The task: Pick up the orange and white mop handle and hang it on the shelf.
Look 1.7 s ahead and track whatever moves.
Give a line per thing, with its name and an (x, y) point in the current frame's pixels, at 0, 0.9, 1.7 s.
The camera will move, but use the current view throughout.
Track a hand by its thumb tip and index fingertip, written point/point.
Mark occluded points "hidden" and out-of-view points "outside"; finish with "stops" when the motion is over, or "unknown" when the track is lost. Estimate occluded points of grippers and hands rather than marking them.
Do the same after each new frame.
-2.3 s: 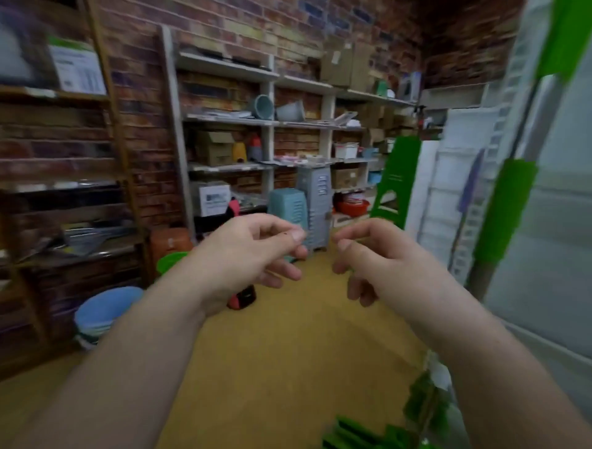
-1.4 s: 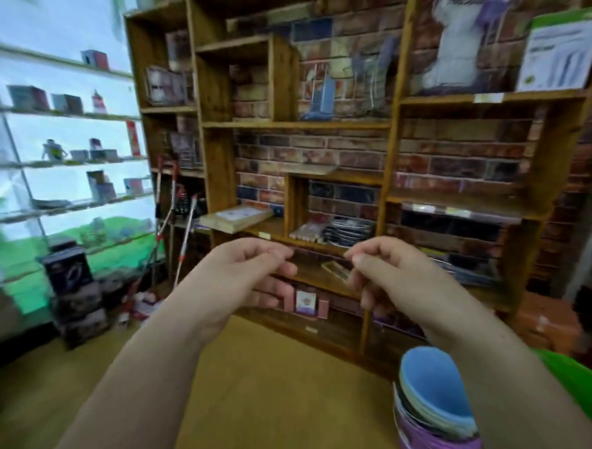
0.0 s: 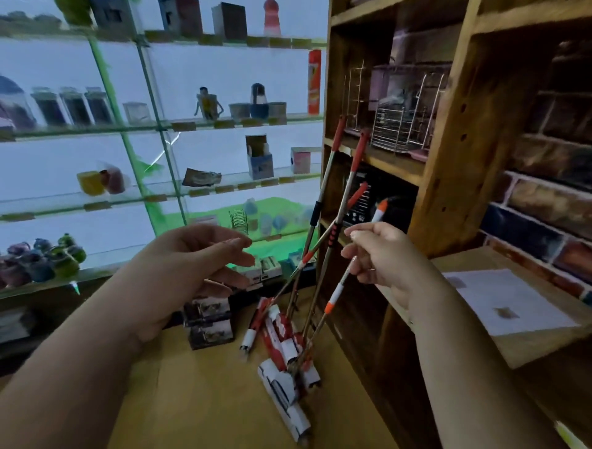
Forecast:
mop with orange and white handle: (333, 298) (333, 298) (342, 283)
left hand: (239, 243)/(252, 245) (313, 179)/(316, 182) (337, 184)/(340, 185)
right hand: (354, 231)/(346, 229) (363, 208)/(365, 203) (365, 216)/(373, 224)

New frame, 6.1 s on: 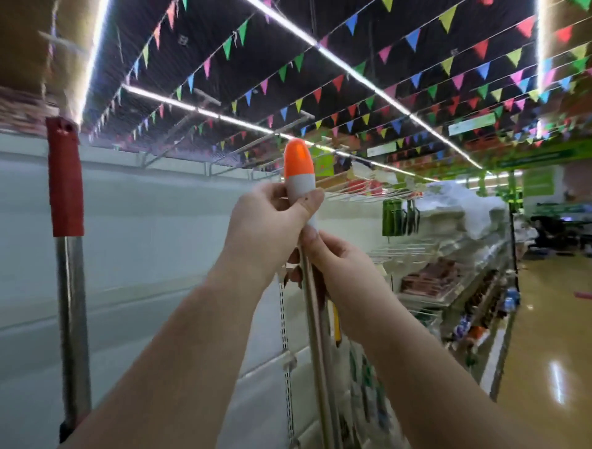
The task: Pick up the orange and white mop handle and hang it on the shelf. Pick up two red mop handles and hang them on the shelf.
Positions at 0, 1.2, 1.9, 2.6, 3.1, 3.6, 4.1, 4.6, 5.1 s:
mop with orange and white handle: (319, 352) (299, 262) (273, 272) hidden hidden hidden hidden hidden hidden
left hand: (316, 192)/(312, 198) (295, 164)/(292, 185) (273, 180)/(263, 183) outside unknown
right hand: (303, 226)/(288, 245) (290, 198)/(282, 216) (268, 204)/(257, 210) (96, 303)/(90, 278) unknown

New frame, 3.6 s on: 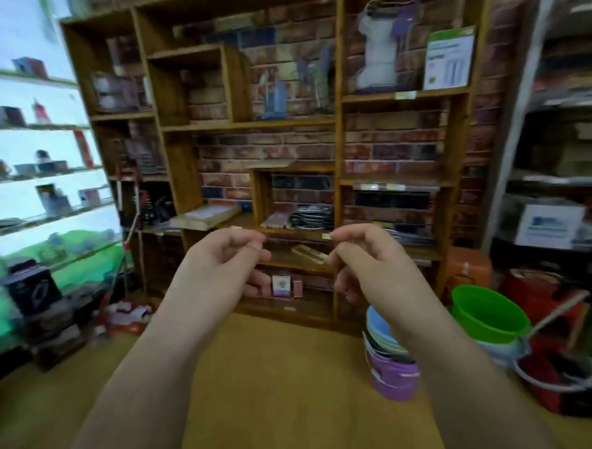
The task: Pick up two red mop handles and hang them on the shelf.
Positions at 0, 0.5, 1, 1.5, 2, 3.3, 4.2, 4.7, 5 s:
left hand: (254, 239)/(263, 233) (178, 205)/(182, 203) (150, 179)/(153, 178) (116, 173)/(118, 172) (82, 172)/(85, 171) (99, 179)/(102, 179) (105, 182)/(107, 182) (113, 184)/(115, 183) (113, 185)/(115, 184)
right hand: (344, 241)/(333, 234) (220, 195)/(213, 191) (177, 176)/(172, 173) (151, 170)/(148, 167) (118, 174)/(116, 172) (136, 188)/(141, 186) (131, 191)/(131, 193) (129, 191)/(130, 192) (130, 195)/(143, 194)

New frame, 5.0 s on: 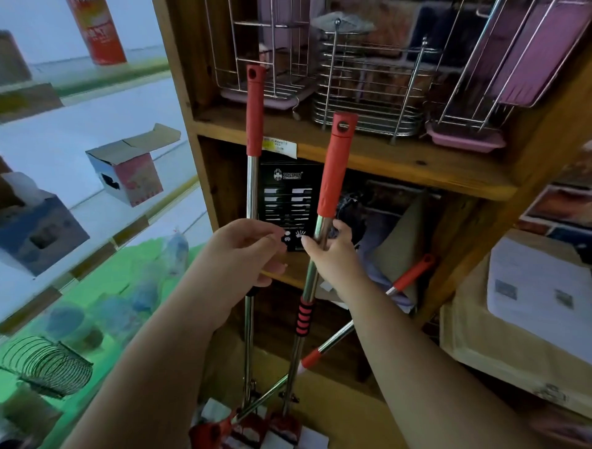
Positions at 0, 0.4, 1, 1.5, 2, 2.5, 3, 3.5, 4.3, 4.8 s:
red mop with red-black striped grip: (304, 317) (305, 314) (323, 307) (312, 330) (326, 331) (335, 322) (340, 322) (348, 318) (378, 320) (390, 336)
red mop with black grip: (251, 292) (251, 292) (251, 292) (251, 292) (251, 292) (251, 292) (301, 278) (292, 274) (281, 281) (270, 282)
left hand: (275, 234)/(283, 228) (269, 237)/(281, 232) (254, 250)/(264, 248) (250, 250)/(262, 248) (259, 252)/(271, 250) (286, 240)/(292, 233) (311, 229)/(312, 228) (295, 224)/(297, 223) (284, 241)/(288, 242) (270, 254)/(261, 258)
right hand: (304, 235)/(332, 220) (305, 239)/(322, 246) (336, 232)/(343, 241) (316, 248)/(315, 273) (322, 247)/(326, 270) (334, 251)/(336, 269) (343, 248)/(347, 269) (356, 242)/(360, 259) (389, 239)/(393, 257) (392, 259)/(396, 275)

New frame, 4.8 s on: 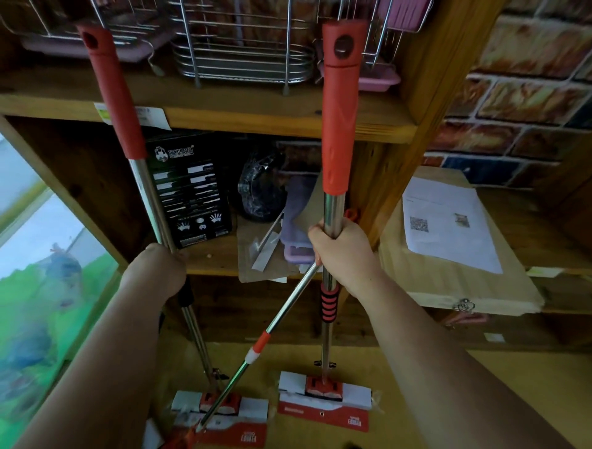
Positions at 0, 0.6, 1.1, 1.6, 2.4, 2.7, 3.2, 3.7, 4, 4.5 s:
red mop with red-black striped grip: (329, 301) (392, 349) outside hidden hidden hidden hidden hidden hidden hidden
red mop with black grip: (183, 289) (191, 301) hidden hidden hidden hidden hidden hidden hidden hidden
left hand: (175, 255)/(166, 262) (407, 216)/(391, 185) outside unknown
right hand: (313, 229)/(319, 247) (356, 261)/(364, 278) outside unknown

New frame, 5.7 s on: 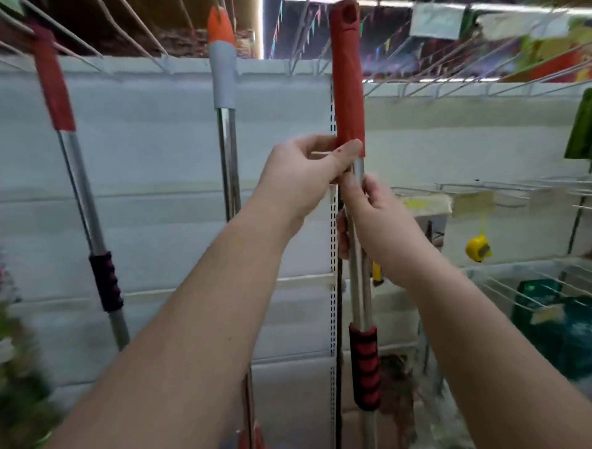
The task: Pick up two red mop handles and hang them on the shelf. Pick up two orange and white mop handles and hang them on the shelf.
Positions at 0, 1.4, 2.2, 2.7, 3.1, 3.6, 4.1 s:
red mop with red-black striped grip: (362, 305) (16, 298) (9, 226) (24, 224) (44, 220) (38, 226) hidden
left hand: (356, 143)/(351, 143) outside/(6, 147) outside/(12, 102) (0, 104)/outside (29, 103)/(30, 111) outside/(2, 141) outside
right hand: (343, 168)/(339, 195) outside outside/(1, 144) outside/(25, 156) (19, 126)/(36, 151) (28, 163)/(44, 152) outside

